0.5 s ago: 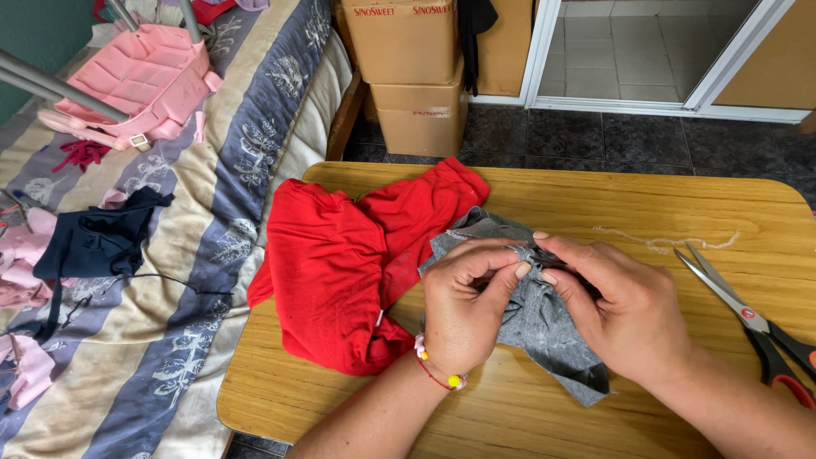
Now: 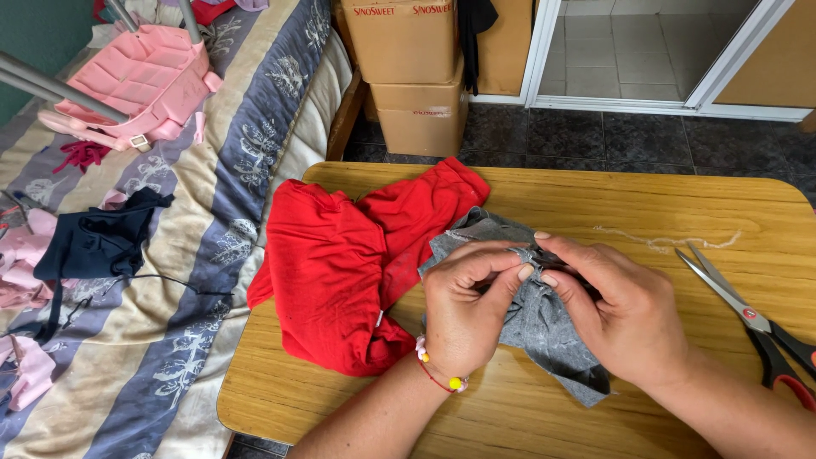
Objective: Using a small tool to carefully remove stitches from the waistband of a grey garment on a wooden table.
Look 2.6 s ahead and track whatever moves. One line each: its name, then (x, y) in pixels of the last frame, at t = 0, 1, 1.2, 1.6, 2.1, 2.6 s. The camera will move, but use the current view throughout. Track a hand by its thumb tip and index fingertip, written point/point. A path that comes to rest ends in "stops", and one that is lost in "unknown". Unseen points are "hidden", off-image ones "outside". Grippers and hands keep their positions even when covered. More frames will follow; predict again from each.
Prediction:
small dark thread snips: (556, 264) (555, 263) (554, 265) (560, 260) (605, 252) (608, 251)
left hand: (527, 265)/(526, 261) (529, 269)/(532, 267) (527, 273)/(534, 268) (529, 274)/(539, 271) (535, 275)/(534, 276) (533, 274)/(539, 272)
right hand: (548, 277)/(546, 242) (548, 279)/(545, 243) (549, 279)/(546, 244) (550, 275)/(546, 232) (563, 254)/(569, 262) (561, 254)/(564, 252)

